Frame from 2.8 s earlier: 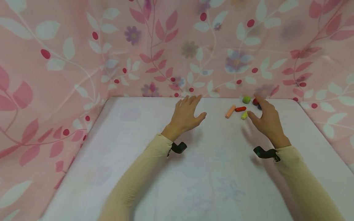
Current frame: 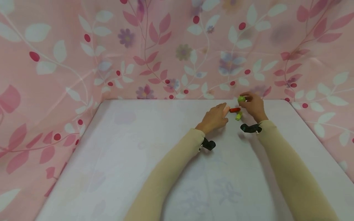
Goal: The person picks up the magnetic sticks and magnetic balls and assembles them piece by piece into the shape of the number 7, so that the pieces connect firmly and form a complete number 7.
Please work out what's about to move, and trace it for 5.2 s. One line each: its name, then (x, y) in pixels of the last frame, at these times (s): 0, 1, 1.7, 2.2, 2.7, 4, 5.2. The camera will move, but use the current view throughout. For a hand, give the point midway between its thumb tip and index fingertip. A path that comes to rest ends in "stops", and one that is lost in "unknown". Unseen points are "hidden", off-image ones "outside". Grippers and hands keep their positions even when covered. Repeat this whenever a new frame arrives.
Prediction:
green magnetic ball: (241, 99) (222, 105) (198, 117) (185, 123) (178, 125) stops
left hand: (226, 111) (203, 107) (178, 112) (173, 117) (172, 119) (176, 124) (176, 124)
right hand: (239, 99) (221, 105) (197, 118) (184, 124) (176, 125) (200, 124) (212, 119)

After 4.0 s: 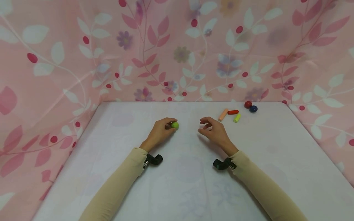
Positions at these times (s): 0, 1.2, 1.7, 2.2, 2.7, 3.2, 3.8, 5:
right hand: (199, 126) (211, 121) (222, 116) (229, 114) (238, 115) (243, 114) (247, 113) (237, 111)

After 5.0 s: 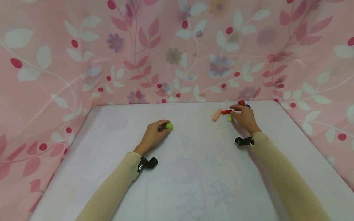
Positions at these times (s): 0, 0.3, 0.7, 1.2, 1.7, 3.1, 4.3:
red magnetic stick: (227, 112) (227, 112) (226, 113) (227, 112) (228, 108) (208, 113) (189, 122)
right hand: (230, 110) (228, 110) (228, 113) (228, 113) (230, 108) (209, 114) (189, 122)

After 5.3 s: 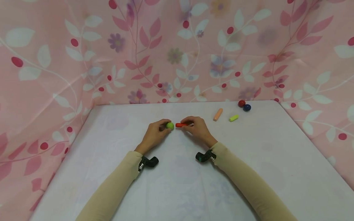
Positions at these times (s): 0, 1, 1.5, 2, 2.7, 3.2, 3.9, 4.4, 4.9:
right hand: (180, 125) (181, 126) (187, 124) (193, 123) (211, 116) (222, 111) (233, 107) (240, 106) (244, 106)

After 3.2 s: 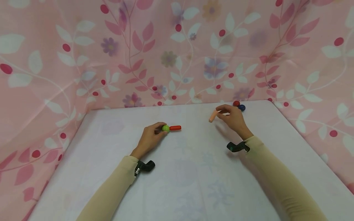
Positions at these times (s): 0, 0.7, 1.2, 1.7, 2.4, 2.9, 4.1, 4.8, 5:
right hand: (216, 112) (227, 108) (235, 106) (238, 106) (243, 105) (243, 106) (243, 110) stops

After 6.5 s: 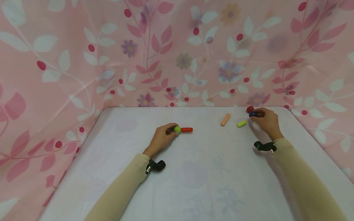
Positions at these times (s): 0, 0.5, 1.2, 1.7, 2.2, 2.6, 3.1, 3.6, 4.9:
dark blue magnetic ball: (253, 115) (244, 114) (232, 116) (221, 120) (212, 122) (205, 125) (199, 128) (198, 129) (196, 129)
right hand: (252, 114) (243, 114) (230, 116) (220, 119) (211, 122) (203, 125) (198, 129) (196, 129) (200, 128)

